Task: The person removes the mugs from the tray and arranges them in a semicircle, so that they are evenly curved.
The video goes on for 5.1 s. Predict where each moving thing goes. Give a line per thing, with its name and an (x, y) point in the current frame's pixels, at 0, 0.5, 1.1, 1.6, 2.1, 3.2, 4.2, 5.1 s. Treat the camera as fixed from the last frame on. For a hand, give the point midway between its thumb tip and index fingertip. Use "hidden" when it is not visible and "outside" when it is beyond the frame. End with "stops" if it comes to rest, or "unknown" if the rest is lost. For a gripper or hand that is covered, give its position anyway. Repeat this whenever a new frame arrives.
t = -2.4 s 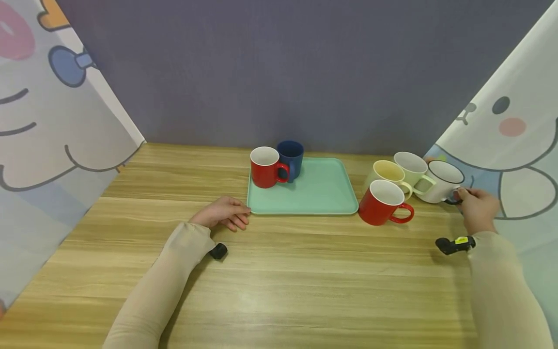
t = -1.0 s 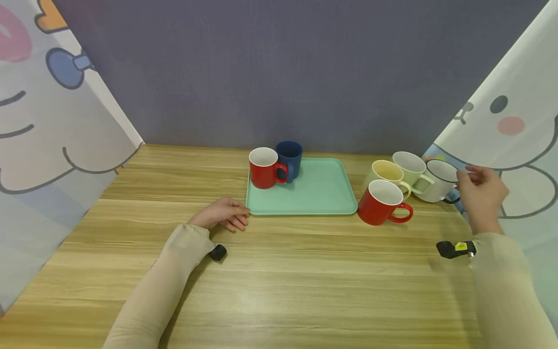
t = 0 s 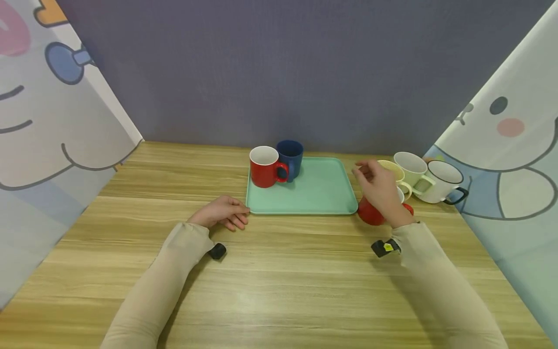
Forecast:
dark blue mug: (290, 159) (290, 159) (290, 159) (290, 157) (295, 160) (298, 159) (333, 135) (406, 144)
right hand: (359, 167) (315, 174) (288, 174) (289, 173) (305, 169) (310, 166) (351, 143) (428, 155)

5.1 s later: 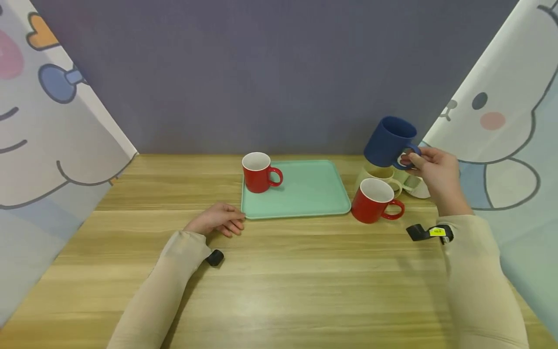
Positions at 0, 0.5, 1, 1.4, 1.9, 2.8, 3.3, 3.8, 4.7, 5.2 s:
dark blue mug: (390, 142) (427, 152) (448, 167) (450, 182) (447, 195) (446, 202) stops
right hand: (412, 151) (454, 162) (478, 179) (481, 197) (482, 213) unknown

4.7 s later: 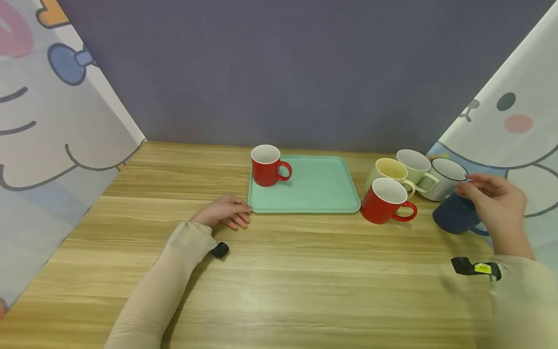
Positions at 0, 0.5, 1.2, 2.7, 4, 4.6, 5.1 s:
red mug with white interior: (266, 166) (266, 166) (266, 166) (266, 166) (288, 159) (310, 158) (339, 157)
right hand: (472, 180) (399, 172) (328, 177) (280, 166) (306, 162) (334, 161) (365, 160)

